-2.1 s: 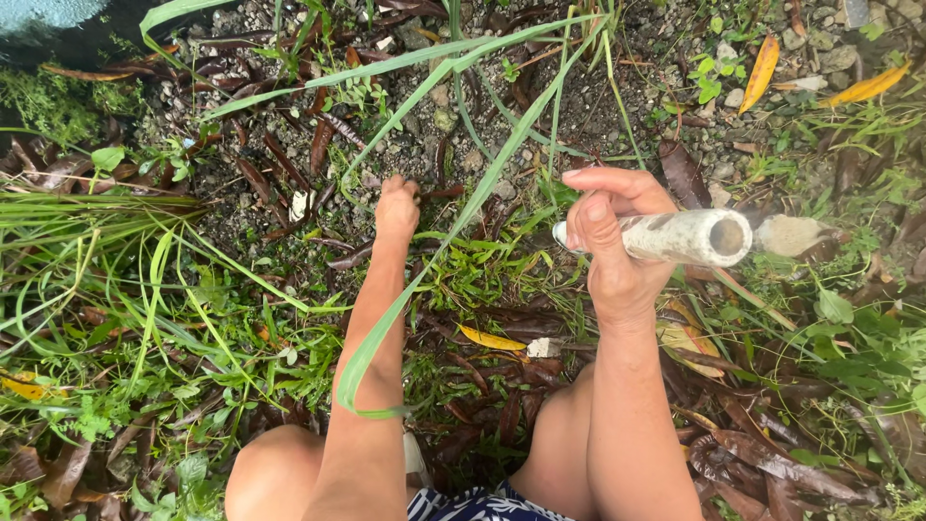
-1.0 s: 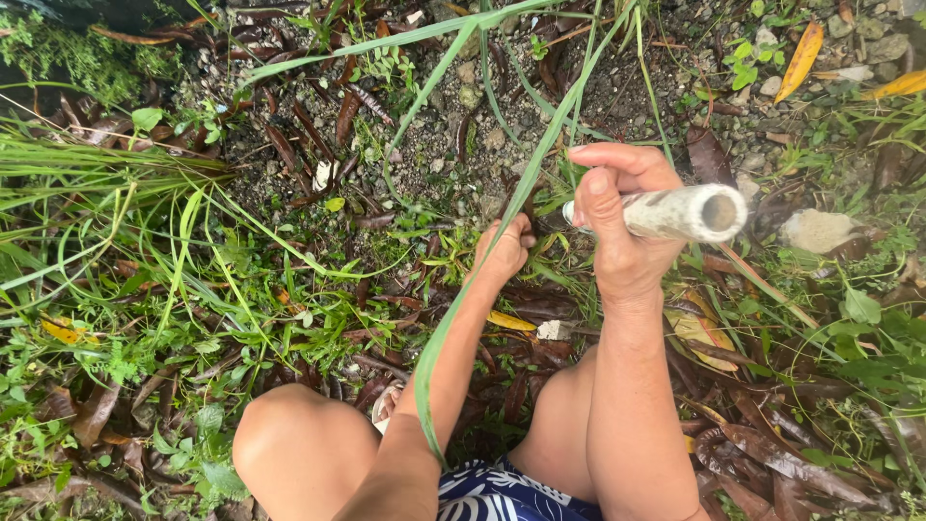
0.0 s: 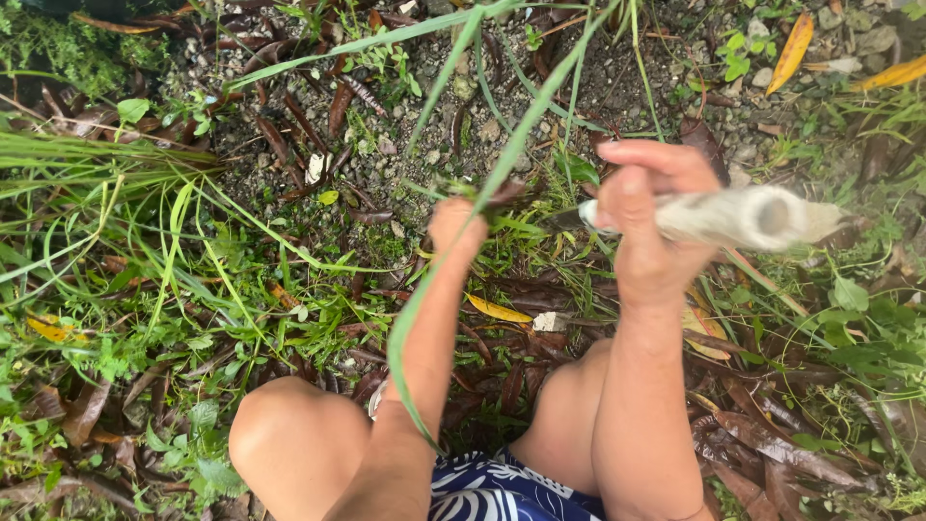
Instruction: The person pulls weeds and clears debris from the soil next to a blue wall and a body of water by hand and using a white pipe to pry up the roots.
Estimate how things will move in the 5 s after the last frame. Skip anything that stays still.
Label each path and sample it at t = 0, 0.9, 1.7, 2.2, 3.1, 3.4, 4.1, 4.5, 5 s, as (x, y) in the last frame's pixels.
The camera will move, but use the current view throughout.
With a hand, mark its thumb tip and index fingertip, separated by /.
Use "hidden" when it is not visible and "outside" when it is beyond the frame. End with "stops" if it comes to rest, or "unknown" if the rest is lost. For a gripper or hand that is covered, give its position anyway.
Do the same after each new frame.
white pipe-handled digging tool: (687, 217) (844, 273) (835, 251) (756, 262) outside outside hidden hidden hidden
left hand: (472, 214)/(470, 217) (543, 238)/(539, 236) (453, 175)/(430, 158) (516, 181)/(519, 171) (634, 361)/(659, 326) (856, 324)/(859, 316) outside outside outside
right hand: (633, 169)/(623, 159) (863, 212)/(834, 195) (803, 193)/(780, 180) (704, 202)/(695, 188) outside outside unknown

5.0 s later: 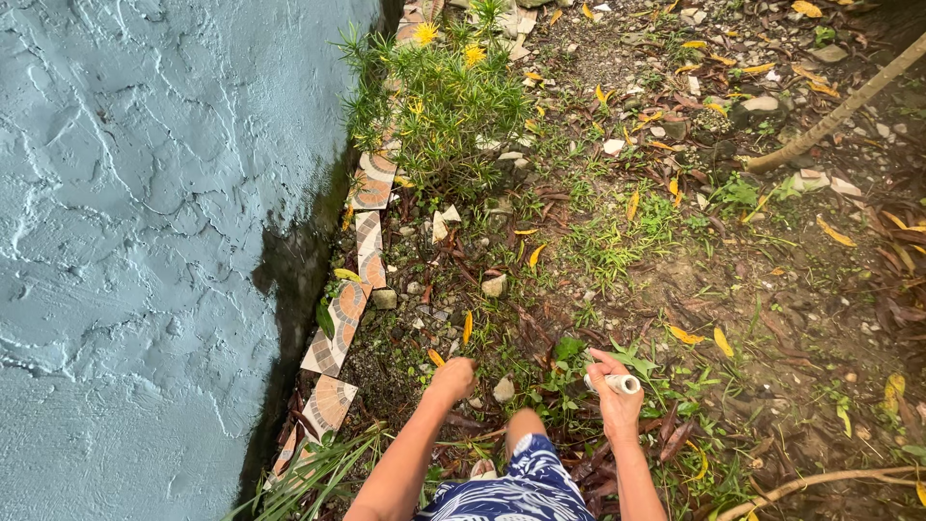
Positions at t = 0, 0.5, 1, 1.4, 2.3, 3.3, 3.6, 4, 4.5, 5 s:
white pipe-handled digging tool: (615, 382) (625, 365) (654, 314) (674, 236) (640, 132) (610, 60) (596, 60) (574, 81) (544, 115) (522, 143)
left hand: (473, 379)/(473, 371) (470, 353)/(470, 339) (526, 266)/(531, 262) (539, 225)/(540, 219) (567, 162)/(566, 159) (563, 115)/(553, 114) (562, 117)/(552, 118) (543, 147)/(534, 149) (534, 175)/(529, 177) (500, 219)/(496, 222)
right hand: (590, 367)/(595, 352) (601, 349)/(609, 335) (638, 297)/(645, 289) (653, 224)/(657, 216) (624, 125)/(624, 120) (594, 63)/(588, 62) (584, 67)/(577, 67) (561, 88)/(554, 86) (533, 122)/(527, 122) (515, 147)/(512, 150)

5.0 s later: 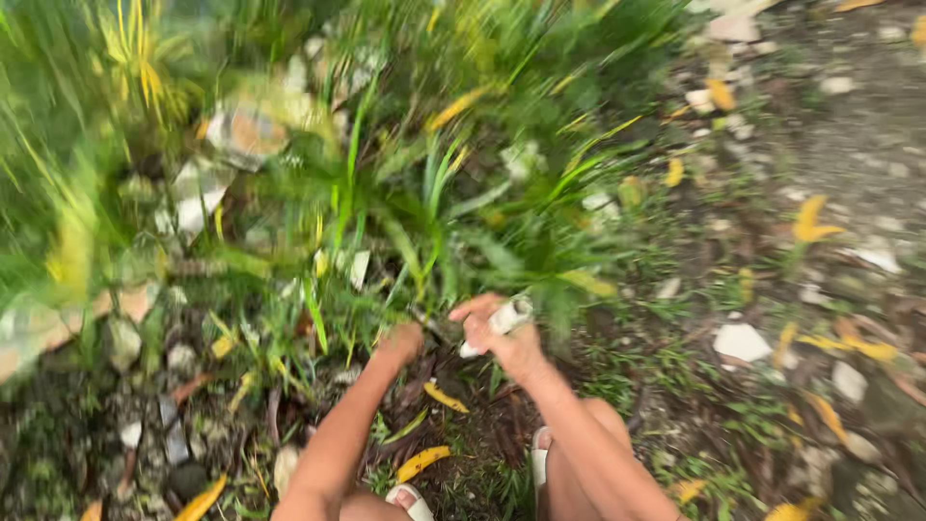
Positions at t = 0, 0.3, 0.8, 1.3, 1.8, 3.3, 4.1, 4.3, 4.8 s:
white pipe-handled digging tool: (496, 324) (503, 311) (512, 383) (523, 343) (553, 328) (471, 363) (469, 370) (466, 372) (455, 371)
left hand: (420, 344)/(416, 337) (388, 326)/(383, 328) (412, 327)/(406, 318) (428, 318)/(423, 317) (474, 321)/(475, 330) (384, 340)/(383, 338) (378, 315)/(371, 305) (391, 295)/(391, 288) (394, 293)/(391, 285)
right hand: (467, 326)/(458, 319) (477, 309)/(471, 305) (495, 427)/(475, 410) (488, 359)/(480, 347) (514, 329)/(505, 321) (442, 362)/(432, 356) (443, 369)/(434, 362) (443, 374)/(433, 364) (433, 377)/(423, 371)

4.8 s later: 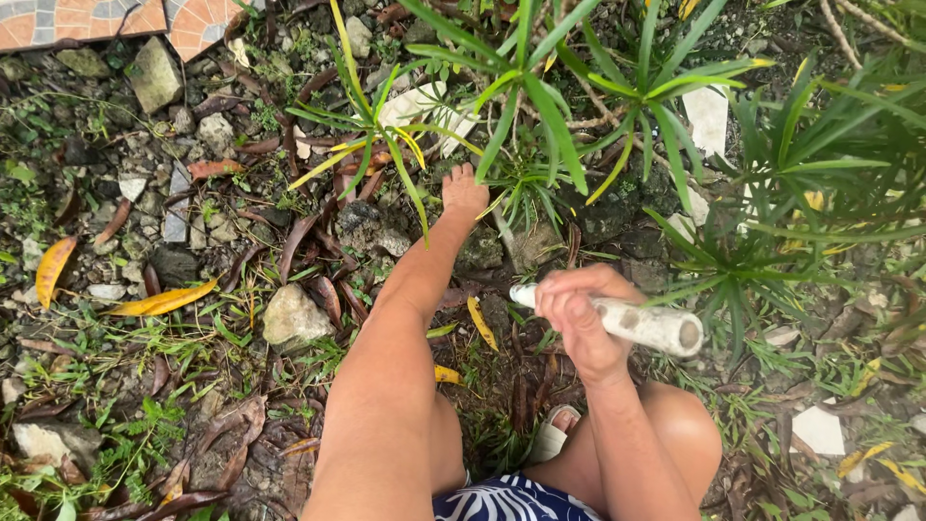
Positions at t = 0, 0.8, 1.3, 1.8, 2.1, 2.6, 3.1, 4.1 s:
white pipe-handled digging tool: (613, 316) (614, 303) (617, 302) (595, 290) (586, 299) (608, 334) (569, 337) (637, 372)
clump of green weeds with roots: hidden (480, 159) (470, 172) (421, 136) (333, 161) (133, 263) outside hidden
rough dark gray rock: (369, 232) (369, 232) (369, 232) (369, 232) (369, 232) (369, 232) (369, 232) (363, 257)
left hand: (477, 184)/(476, 175) (473, 186)/(469, 178) (475, 194)/(469, 186) (428, 152)/(410, 147) (338, 158)/(335, 153) (143, 257)/(135, 243) outside (367, 293)/(362, 221)
right hand: (582, 307)/(555, 291) (591, 286)/(564, 272) (591, 290)/(564, 272) (561, 270)/(538, 260) (554, 280)/(535, 270) (588, 327)/(557, 302) (546, 335)/(520, 315) (613, 368)/(584, 340)

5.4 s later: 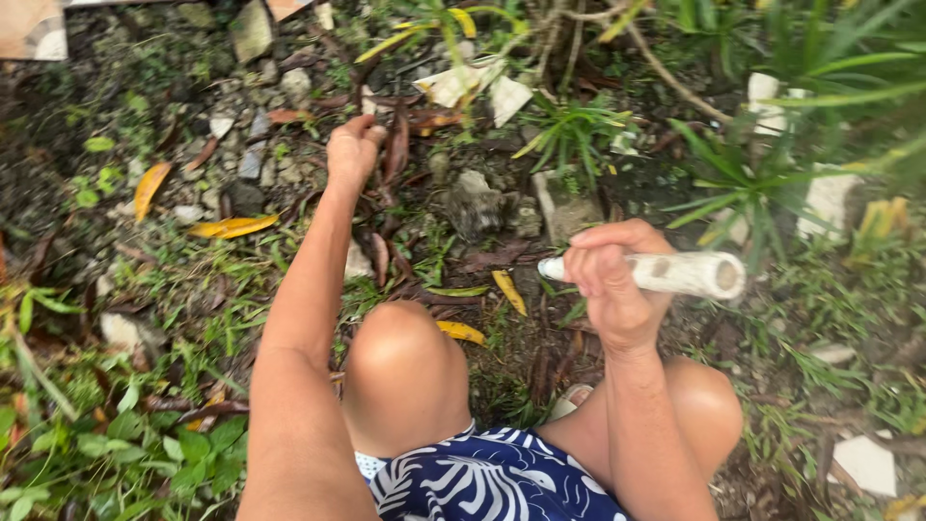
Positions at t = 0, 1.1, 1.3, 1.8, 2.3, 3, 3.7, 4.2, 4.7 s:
white pipe-handled digging tool: (644, 271) (507, 194) (487, 178) (473, 206) (478, 203) (479, 208) (501, 215) (503, 206) (498, 215)
broad brown dead leaf: (396, 146) (289, 172) (196, 226) (179, 253) stops
curved brown dead leaf: (350, 187) (350, 187) (350, 187) (358, 194) (366, 201) (211, 229) stops
left hand: (388, 128)/(377, 113) (291, 203)/(284, 201) (222, 238)/(183, 226) (379, 203)/(373, 197) (355, 206)/(360, 197) (383, 232)/(367, 221) (398, 245)/(416, 224) (281, 233)/(279, 234) (410, 251)/(380, 246)
right hand: (616, 258)/(587, 243) (495, 191)/(477, 186) (467, 175)/(457, 172) (446, 198)/(444, 198) (447, 193)/(443, 197) (440, 190)/(439, 197) (457, 193)/(456, 198) (459, 185)/(460, 191) (449, 195)/(453, 201)

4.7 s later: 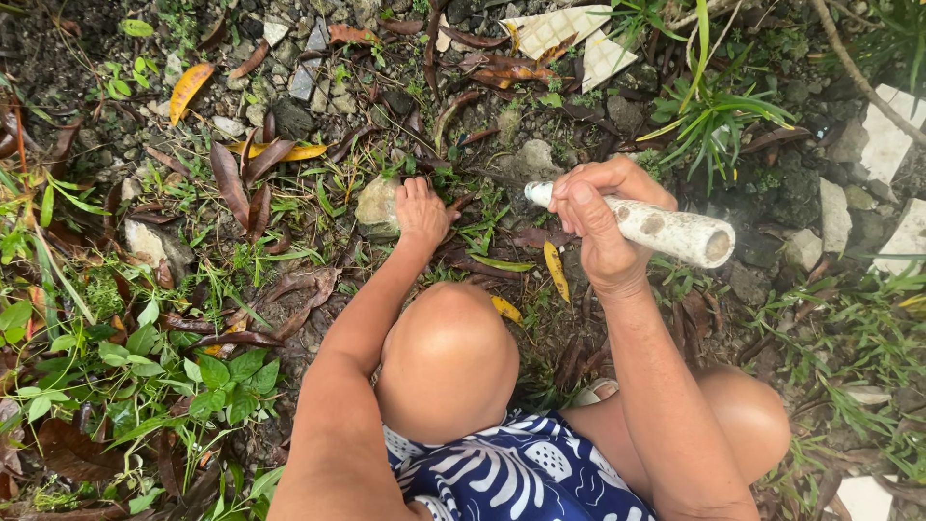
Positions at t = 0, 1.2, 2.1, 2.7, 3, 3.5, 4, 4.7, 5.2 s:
white pipe-handled digging tool: (632, 220) (623, 212) (642, 210) (636, 213) (634, 219) (719, 163) (687, 178) (677, 186) (651, 226)
left hand: (457, 215)/(426, 203) (435, 195)/(421, 183) (419, 208)/(420, 208) (459, 213)/(465, 205) (494, 232)/(476, 220) (468, 227)/(466, 224) (425, 189)/(425, 179) (445, 247)/(459, 230) (446, 247)/(460, 233)
right hand: (581, 186)/(575, 192) (570, 181)/(572, 193) (593, 174)/(590, 184) (579, 177)/(580, 189) (576, 181)/(576, 192) (696, 117)/(695, 144) (644, 144)/(637, 167) (629, 153)/(624, 181) (603, 202)/(604, 213)

